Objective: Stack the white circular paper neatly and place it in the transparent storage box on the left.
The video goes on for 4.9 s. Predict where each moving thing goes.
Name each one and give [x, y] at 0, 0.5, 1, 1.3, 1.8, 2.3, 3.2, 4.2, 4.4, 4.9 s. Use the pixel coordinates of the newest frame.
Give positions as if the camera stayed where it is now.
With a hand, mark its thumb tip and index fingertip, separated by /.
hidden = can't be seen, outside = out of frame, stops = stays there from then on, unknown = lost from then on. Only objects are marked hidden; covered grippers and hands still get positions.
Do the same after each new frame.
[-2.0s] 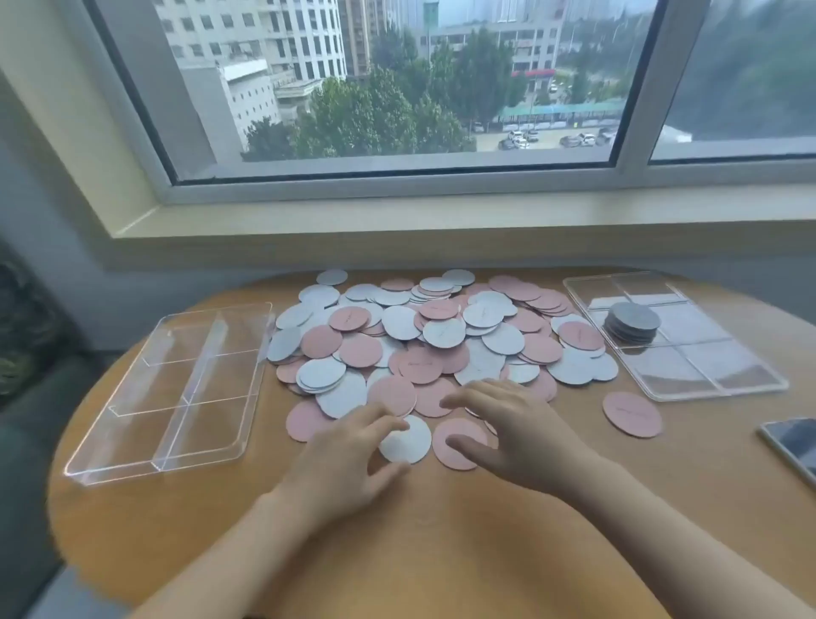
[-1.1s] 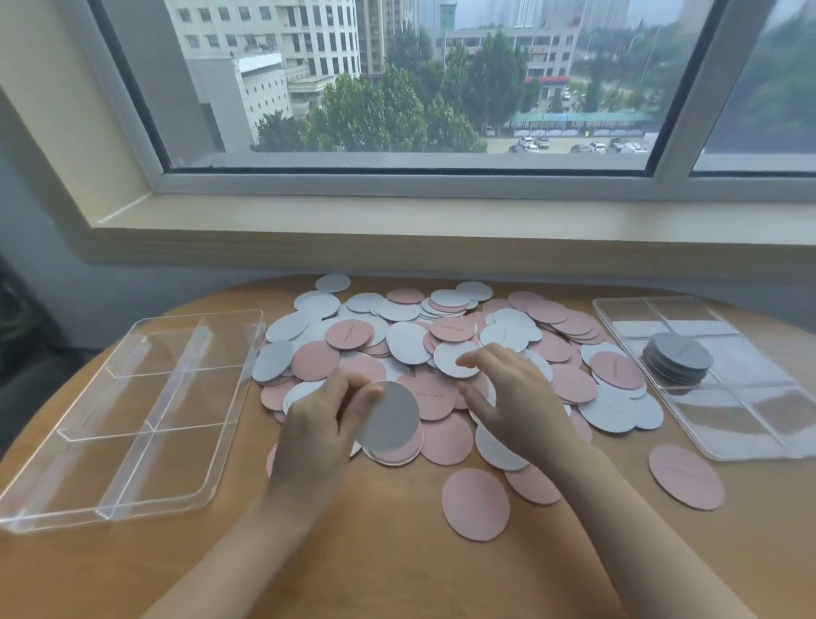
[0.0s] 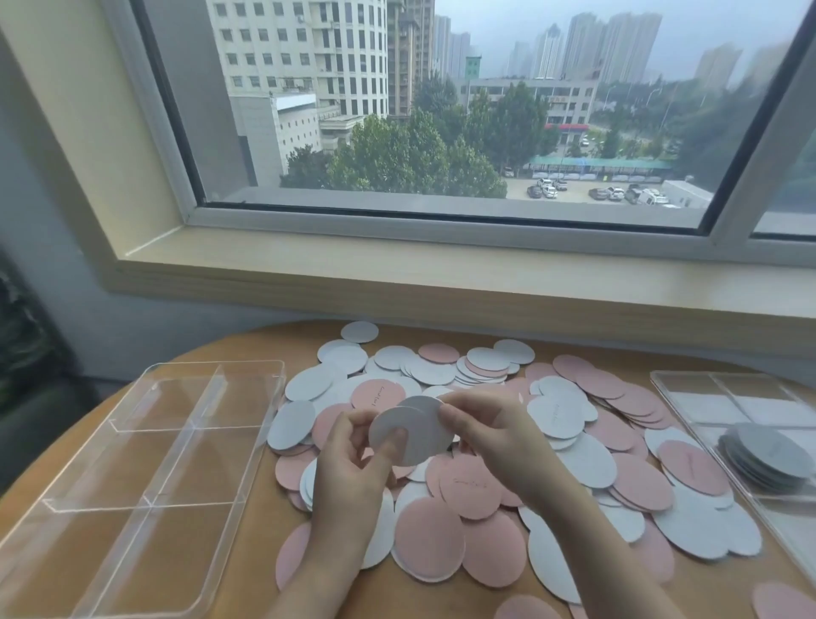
stack of white paper circles: [402, 435] [388, 422] [397, 426] [399, 427] [386, 420] [392, 420] [377, 411] [392, 418] [401, 422] [379, 414]
left hand: [402, 425]/[386, 422] [384, 418]/[379, 415] [396, 421]/[390, 424] [397, 422]/[396, 422] [378, 415]/[374, 416] [389, 414]/[380, 415] [368, 412]/[362, 401] [388, 411]/[378, 402] [392, 414]/[381, 404] [368, 410]/[359, 398]
right hand: [440, 402]/[429, 419] [443, 443]/[440, 414] [466, 389]/[463, 403] [448, 389]/[436, 389] [442, 436]/[435, 405] [465, 383]/[457, 387] [443, 394]/[434, 381] [458, 365]/[448, 367] [445, 390]/[432, 391] [430, 437]/[426, 423]

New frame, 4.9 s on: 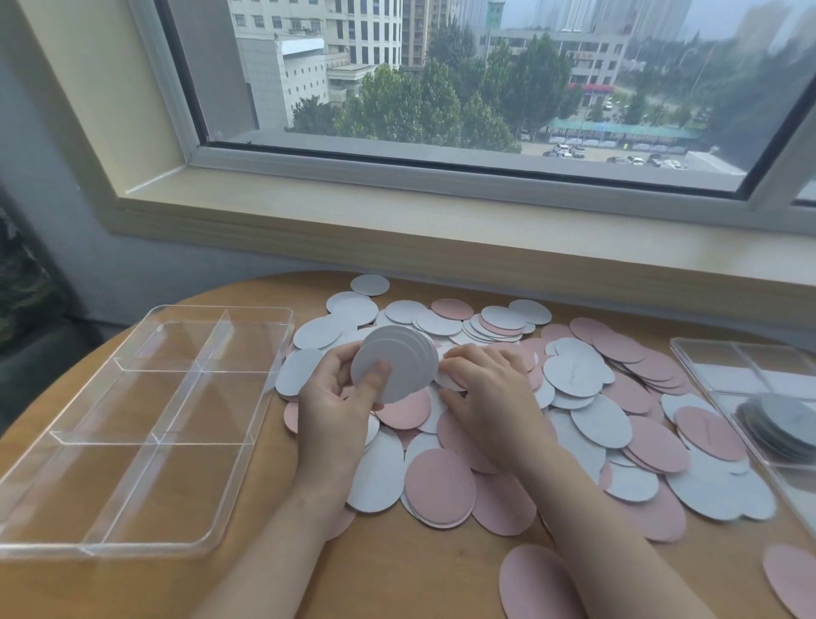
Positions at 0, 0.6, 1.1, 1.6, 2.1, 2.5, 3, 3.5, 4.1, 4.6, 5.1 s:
stack of white paper circles: [394, 364] [403, 368] [419, 372] [414, 376] [434, 387] [440, 394] [457, 401] [449, 397] [476, 416] [535, 460] [495, 427]
white paper circle: [449, 373] [456, 362] [446, 352] hidden hidden hidden hidden hidden hidden hidden hidden
white paper circle: hidden hidden hidden hidden [541, 402] [528, 387] [498, 406] hidden hidden hidden hidden
white paper circle: hidden hidden hidden hidden [567, 442] [567, 442] [567, 442] [521, 441] [569, 447] hidden hidden
left hand: [383, 360]/[374, 346] [393, 365]/[384, 349] [410, 366]/[398, 352] [408, 367]/[391, 341] [425, 387]/[420, 372] [435, 393]/[427, 377] [446, 402]/[435, 382] [438, 395]/[423, 378] [470, 423]/[462, 389] [522, 457]/[538, 416] [480, 433]/[481, 408]
right hand: [443, 391]/[439, 377] [473, 350]/[471, 355] [467, 345]/[465, 347] [493, 365]/[483, 366] [551, 423]/[548, 397] [554, 395]/[554, 398] [516, 399]/[504, 396] [496, 449]/[496, 421] [548, 403]/[527, 409] [550, 469]/[545, 466] [599, 462]/[598, 428]

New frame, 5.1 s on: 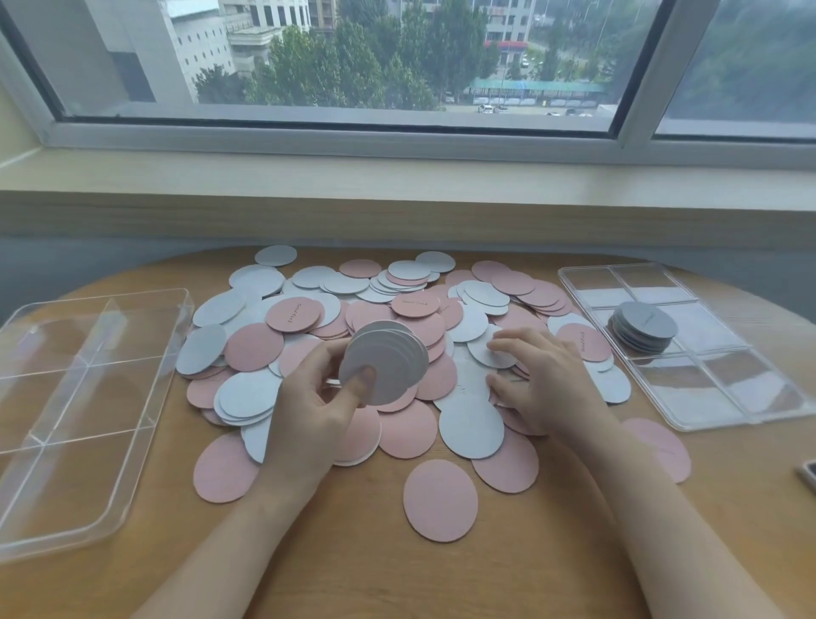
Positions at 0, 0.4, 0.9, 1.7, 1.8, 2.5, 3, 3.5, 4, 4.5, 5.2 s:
stack of white paper circles: [384, 362] [387, 366] [410, 377] [394, 369] [393, 368] [392, 370] [418, 387] [418, 388] [422, 388] [389, 375] [394, 382]
white paper circle: [492, 347] [488, 346] [448, 370] hidden hidden hidden hidden hidden hidden hidden hidden
white paper circle: [472, 426] [472, 426] [472, 426] [472, 426] [472, 426] [470, 391] [445, 373] hidden hidden hidden hidden
left hand: [369, 370]/[370, 348] [375, 374]/[374, 350] [396, 386]/[396, 354] [385, 375]/[362, 331] [383, 375]/[363, 331] [383, 377]/[376, 352] [401, 396]/[399, 367] [408, 393]/[398, 326] [420, 409]/[404, 331] [386, 382]/[370, 329] [395, 389]/[385, 360]
right hand: [491, 381]/[492, 353] [503, 356]/[496, 353] [468, 358]/[450, 357] [473, 464]/[461, 401] [472, 453]/[463, 404] [487, 388]/[487, 403] [465, 371]/[444, 365] [437, 397]/[424, 364] [438, 386]/[431, 335] [468, 414]/[470, 359] [482, 404]/[486, 379]

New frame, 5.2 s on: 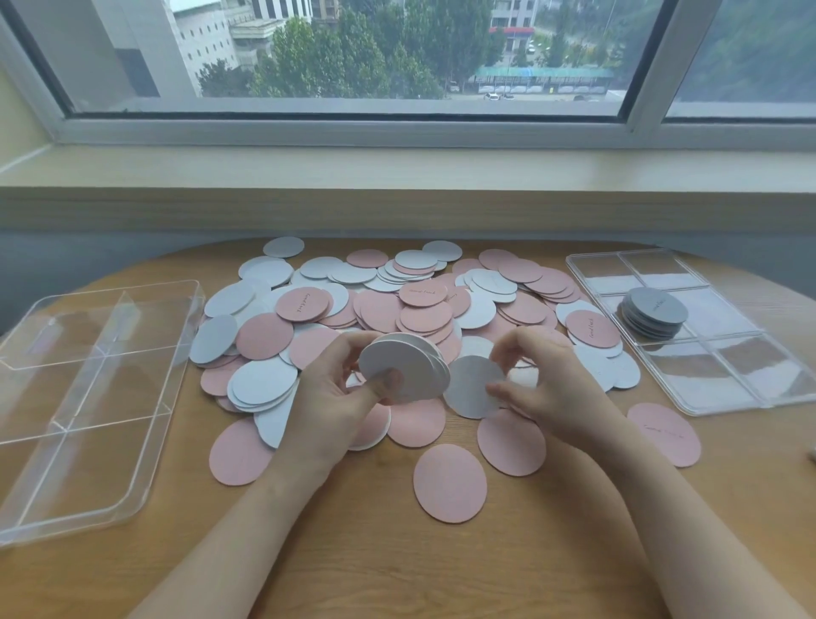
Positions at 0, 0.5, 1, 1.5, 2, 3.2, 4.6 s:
stack of white paper circles: [403, 368] [418, 379] [406, 368] [407, 368] [419, 374] [413, 369] [396, 356]
white paper circle: [473, 385] [457, 380] hidden hidden hidden hidden hidden
white paper circle: hidden hidden [477, 366] [486, 352] [452, 366] hidden hidden
white paper circle: hidden hidden hidden [479, 372] hidden [492, 348] hidden
left hand: [404, 374]/[393, 346] [416, 383]/[404, 359] [401, 371]/[384, 348] [404, 370]/[387, 344] [414, 378]/[403, 356] [407, 375]/[386, 335] [393, 362]/[376, 335]
right hand: [490, 390]/[494, 365] [463, 383]/[460, 370] [473, 404]/[469, 360] [506, 352]/[501, 354] [469, 365]/[448, 355] [518, 330]/[505, 339] [483, 322]/[481, 322]

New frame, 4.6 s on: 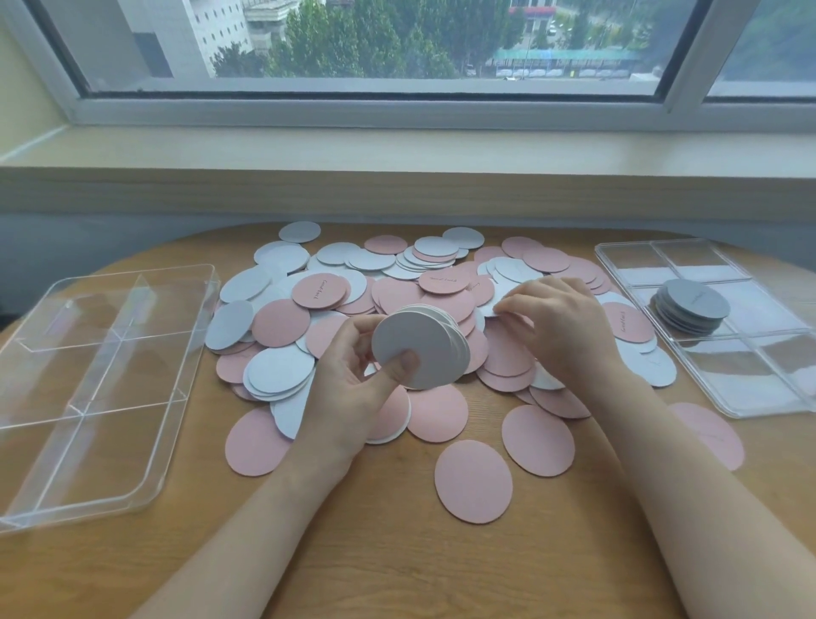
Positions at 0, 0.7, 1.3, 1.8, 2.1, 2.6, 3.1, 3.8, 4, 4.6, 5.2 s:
stack of white paper circles: [420, 347] [419, 342] [420, 345] [419, 343] [420, 345] [420, 344] [421, 346] [421, 347] [415, 344] [419, 345] [409, 334]
white paper circle: [492, 300] [451, 317] hidden hidden hidden hidden hidden hidden hidden hidden hidden
white paper circle: hidden hidden [494, 297] [494, 297] [495, 297] [487, 298] [494, 293] [441, 321] hidden hidden hidden
white paper circle: hidden hidden hidden hidden hidden hidden hidden hidden [512, 284] [508, 283] [431, 303]
right hand: [508, 313]/[506, 313] [477, 317]/[466, 312] [508, 323]/[509, 294] [505, 297]/[509, 306] [503, 309]/[499, 295] [494, 296]/[506, 300] [527, 280]/[523, 293] [484, 310]/[479, 312] [518, 309]/[517, 295] [524, 295]/[525, 296] [450, 297]/[435, 296]

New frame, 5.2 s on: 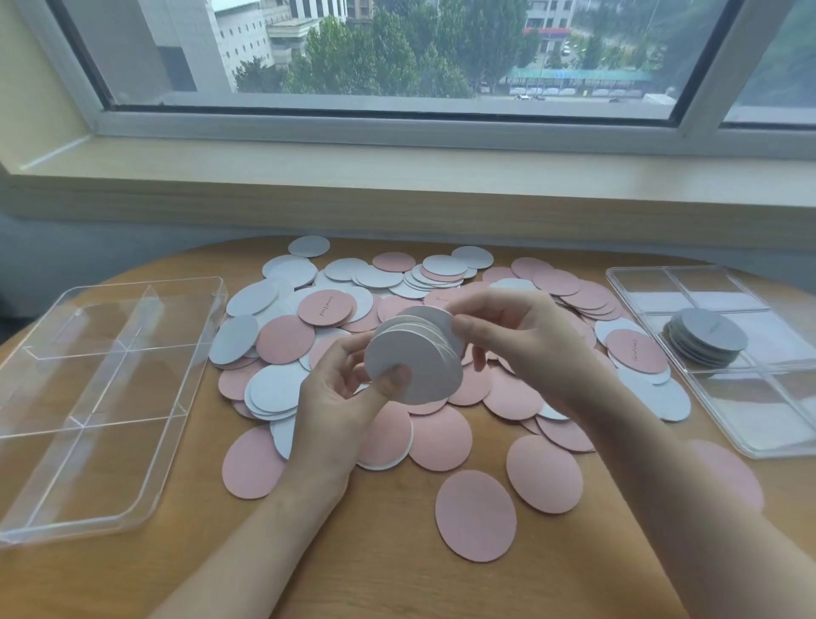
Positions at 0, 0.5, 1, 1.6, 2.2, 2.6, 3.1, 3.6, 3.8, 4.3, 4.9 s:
stack of white paper circles: [413, 359] [405, 354] [404, 352] [406, 353] [395, 346] stops
white paper circle: hidden [527, 294] [525, 296] [548, 276] [418, 314] hidden hidden hidden hidden hidden hidden
white paper circle: hidden hidden hidden [521, 294] [521, 294] [521, 294] [533, 302] [543, 275] [465, 302] [407, 310] hidden
left hand: [410, 371]/[391, 338] [401, 367]/[380, 337] [400, 366]/[379, 336] [400, 369]/[379, 338] [389, 357]/[365, 315] [390, 363]/[376, 332] [392, 363]/[378, 333] [393, 362]/[379, 332] [394, 363]/[380, 334] [396, 365]/[368, 318] [398, 367]/[372, 322]
right hand: [457, 322]/[441, 320] [511, 299]/[506, 285] [541, 311]/[517, 296] [574, 264]/[558, 256] [441, 312]/[420, 307] [528, 292]/[511, 278] [527, 307]/[524, 301] [572, 258]/[561, 263] [495, 278]/[481, 287] [452, 302]/[433, 304] [525, 310]/[512, 294]

